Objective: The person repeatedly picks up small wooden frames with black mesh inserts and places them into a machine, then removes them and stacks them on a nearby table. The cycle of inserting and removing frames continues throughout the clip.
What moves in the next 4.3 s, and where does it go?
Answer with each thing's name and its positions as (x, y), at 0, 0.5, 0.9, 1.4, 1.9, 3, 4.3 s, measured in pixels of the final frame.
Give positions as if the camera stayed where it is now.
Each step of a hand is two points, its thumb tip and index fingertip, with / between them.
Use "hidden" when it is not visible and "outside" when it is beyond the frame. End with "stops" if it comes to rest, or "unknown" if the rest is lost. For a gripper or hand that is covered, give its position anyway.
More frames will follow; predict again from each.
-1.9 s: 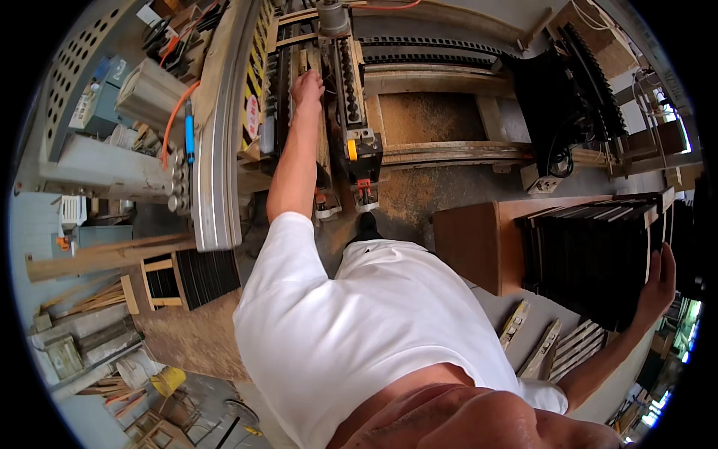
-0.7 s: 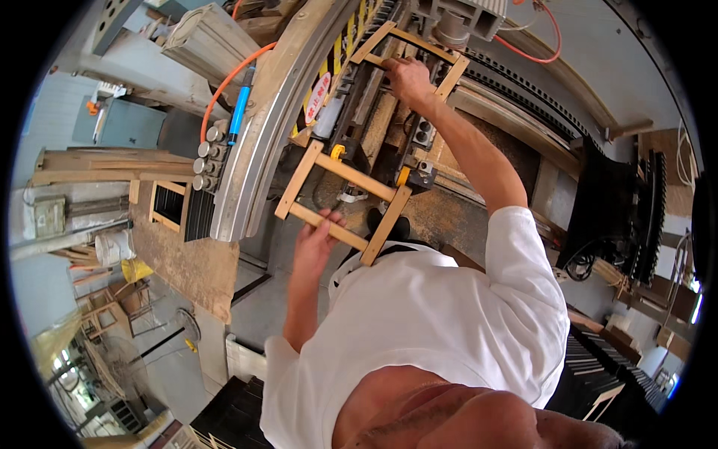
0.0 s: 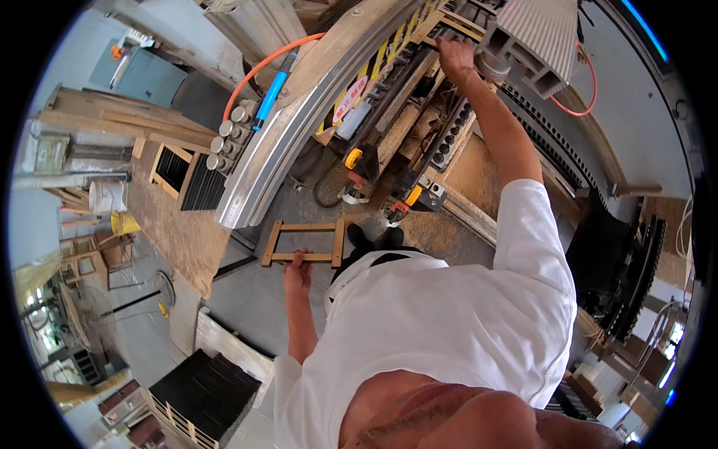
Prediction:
small wooden frame with black edges: (304, 242) (306, 253) (271, 261) (171, 211) (178, 163) stops
small wooden frame with black edges: (451, 36) (462, 37) (463, 35) (470, 40) (470, 40) (470, 40) (461, 62)
small wooden frame with black edges: hidden hidden hidden hidden hidden outside (545, 243)
left hand: (298, 253)/(299, 249) (300, 256)/(304, 254) (273, 270)/(271, 265) (163, 230)/(165, 225) (172, 169)/(168, 174) (349, 240)/(350, 229) (451, 53)/(452, 58)
right hand: (447, 50)/(441, 44) (455, 46)/(452, 42) (456, 43)/(453, 38) (404, 72)/(403, 63) (370, 223)/(373, 216) outside (520, 270)/(527, 263)

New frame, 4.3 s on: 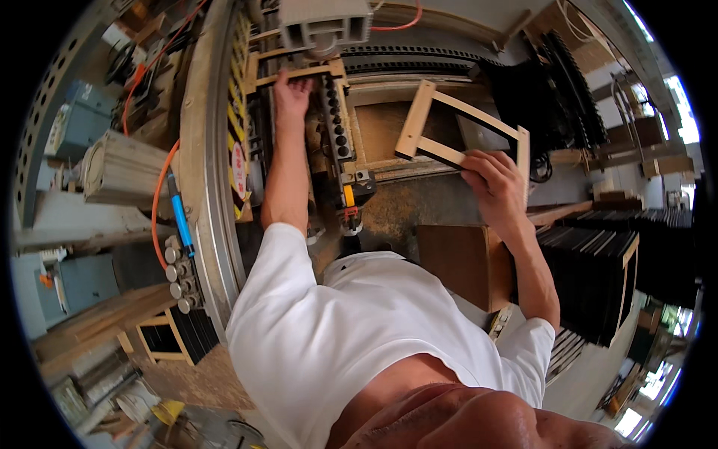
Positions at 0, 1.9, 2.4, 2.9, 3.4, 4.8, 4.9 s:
small wooden frame with black edges: (295, 70) (295, 312) (209, 362) (162, 328) (157, 337) stops
small wooden frame with black edges: (466, 137) (282, 45) (280, 46) (280, 46) (280, 46) (280, 46) (281, 51)
small wooden frame with black edges: (626, 286) (626, 286) (626, 286) (626, 286) (626, 286) (623, 253) (602, 227)
left hand: (282, 70)/(286, 72) (305, 317)/(299, 316) (218, 388)/(214, 382) (161, 344)/(166, 349) (181, 325)/(166, 323) (292, 76)/(288, 81) (279, 67)/(279, 74)
right hand: (470, 173)/(469, 163) (285, 62)/(282, 61) (256, 93)/(254, 84) (325, 233)/(325, 226) (354, 250)/(352, 244) (608, 289)/(616, 279) (591, 271)/(597, 263)

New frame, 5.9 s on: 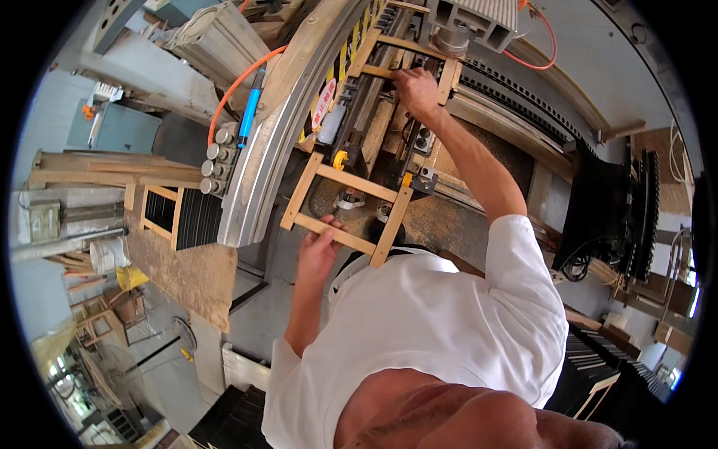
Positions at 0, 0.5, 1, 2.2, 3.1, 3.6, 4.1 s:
small wooden frame with black edges: (347, 210) (308, 250) (309, 265) (161, 242) (156, 215) stops
small wooden frame with black edges: (404, 67) (404, 26) (414, 19) stops
small wooden frame with black edges: (597, 396) hidden hidden hidden hidden (578, 427) (588, 405)
left hand: (330, 231)/(329, 218) (305, 264)/(302, 258) (311, 266)/(310, 264) (155, 264)/(156, 258) (184, 216)/(167, 205) (344, 248)/(342, 235) (408, 115)/(404, 107)
right hand: (400, 84)/(394, 76) (411, 43)/(399, 32) (413, 33)/(411, 28) (363, 134)/(360, 124) (414, 241)/(415, 233) (581, 392)/(593, 394) (572, 419)/(581, 414)

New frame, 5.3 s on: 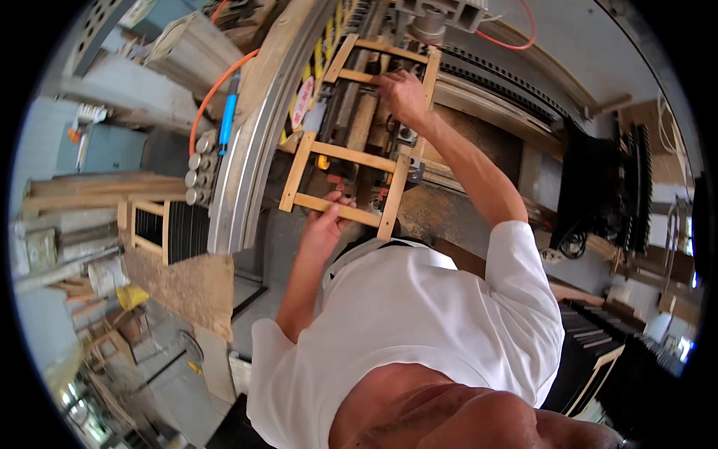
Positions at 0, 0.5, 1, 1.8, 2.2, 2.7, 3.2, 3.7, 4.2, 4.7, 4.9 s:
small wooden frame with black edges: (344, 184) (313, 244) (312, 264) (237, 284) (155, 250) (147, 234) stops
small wooden frame with black edges: (384, 76) (380, 32) (379, 14) (386, 17) (383, 20) (383, 20) (383, 20) (383, 20) (383, 20) (391, 28) (390, 37)
small wooden frame with black edges: (595, 379) (595, 379) (595, 379) (595, 379) (595, 379) (595, 379) (595, 379) (593, 380) (613, 372) (573, 227) (530, 165)
left hand: (335, 206)/(338, 195) (312, 260)/(310, 251) (314, 268)/(313, 266) (239, 306)/(238, 300) (148, 273)/(150, 267) (170, 229)/(156, 223) (172, 226)/(156, 223) (355, 247)/(355, 239) (373, 102)/(372, 95) (374, 22)/(373, 31) (373, 34)/(375, 38)
right hand: (384, 89)/(378, 80) (384, 45)/(375, 35) (382, 28)/(378, 21) (373, 26)/(372, 13) (349, 166)/(343, 153) (383, 239)/(383, 230) (419, 256)/(422, 244) (586, 382)/(595, 379) (590, 393)/(599, 387) (557, 268)/(563, 260) (524, 201)/(527, 193)

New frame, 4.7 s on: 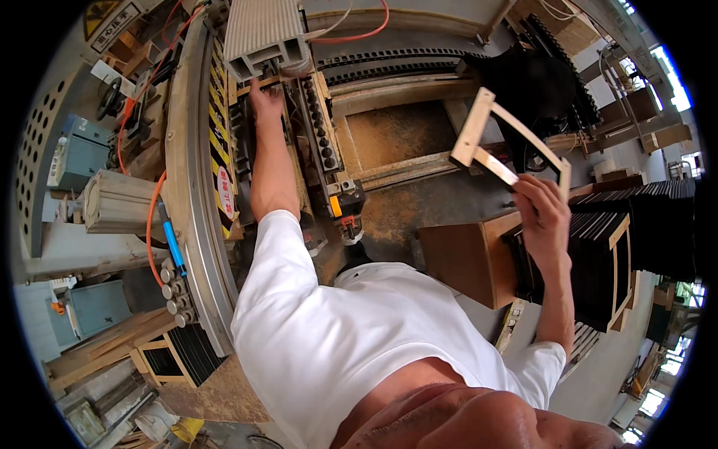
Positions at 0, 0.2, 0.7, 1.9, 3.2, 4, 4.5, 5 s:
small wooden frame with black edges: (269, 76) (273, 85) (302, 230) (315, 316) (164, 358) (160, 362) stops
small wooden frame with black edges: (513, 152) (439, 123) (280, 119) (247, 72) (258, 73) stops
small wooden frame with black edges: (619, 269) (619, 269) (619, 269) (619, 269) (619, 269) (619, 269) (620, 265) (619, 236)
left hand: (252, 79)/(257, 87) (257, 90)/(262, 92) (306, 252)/(301, 242) (322, 321)/(316, 321) (164, 365)/(164, 373) (183, 349)/(168, 356) (328, 261)/(318, 250) (268, 102)/(268, 104)
right hand: (521, 196)/(521, 186) (456, 158)/(454, 150) (291, 135)/(282, 131) (257, 81)/(249, 81) (331, 235)/(329, 228) (424, 251)/(423, 240) (610, 277)/(617, 269) (607, 268)/(615, 257)

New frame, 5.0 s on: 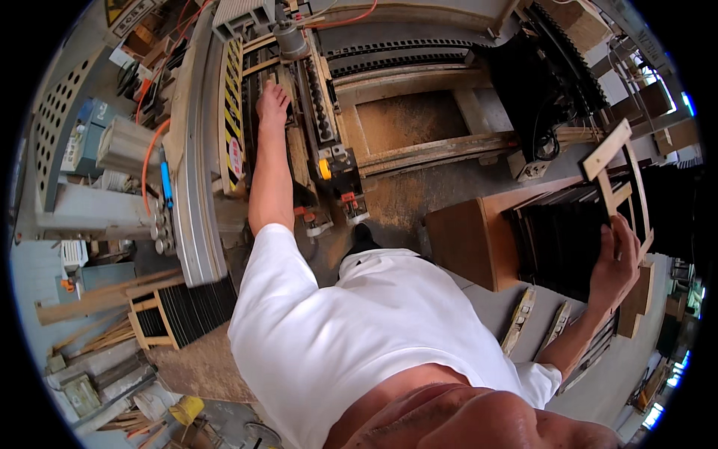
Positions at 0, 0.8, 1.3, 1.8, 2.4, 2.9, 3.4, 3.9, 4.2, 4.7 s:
small wooden frame with black edges: (260, 54) (287, 140) (298, 238) (301, 280) (278, 315) (201, 364) (155, 315) (150, 325) stops
small wooden frame with black edges: (619, 191) (321, 85) (267, 75) (254, 56) (259, 53) stops
left hand: (269, 81)/(270, 85) (291, 159)/(293, 150) (303, 265)/(300, 255) (309, 294)/(307, 289) (296, 329)/(290, 328) (214, 389)/(213, 386) (155, 335)/(162, 341) (209, 298)/(208, 294) (325, 253)/(325, 248) (334, 196)/(334, 193)
right hand: (609, 228)/(617, 214) (329, 105)/(325, 99) (273, 86)/(264, 85) (267, 66)/(259, 66) (267, 63)/(262, 65) (240, 93)/(235, 89) (327, 192)/(324, 186) (362, 211)/(359, 203) (530, 196)/(536, 184) (615, 246)/(620, 235)

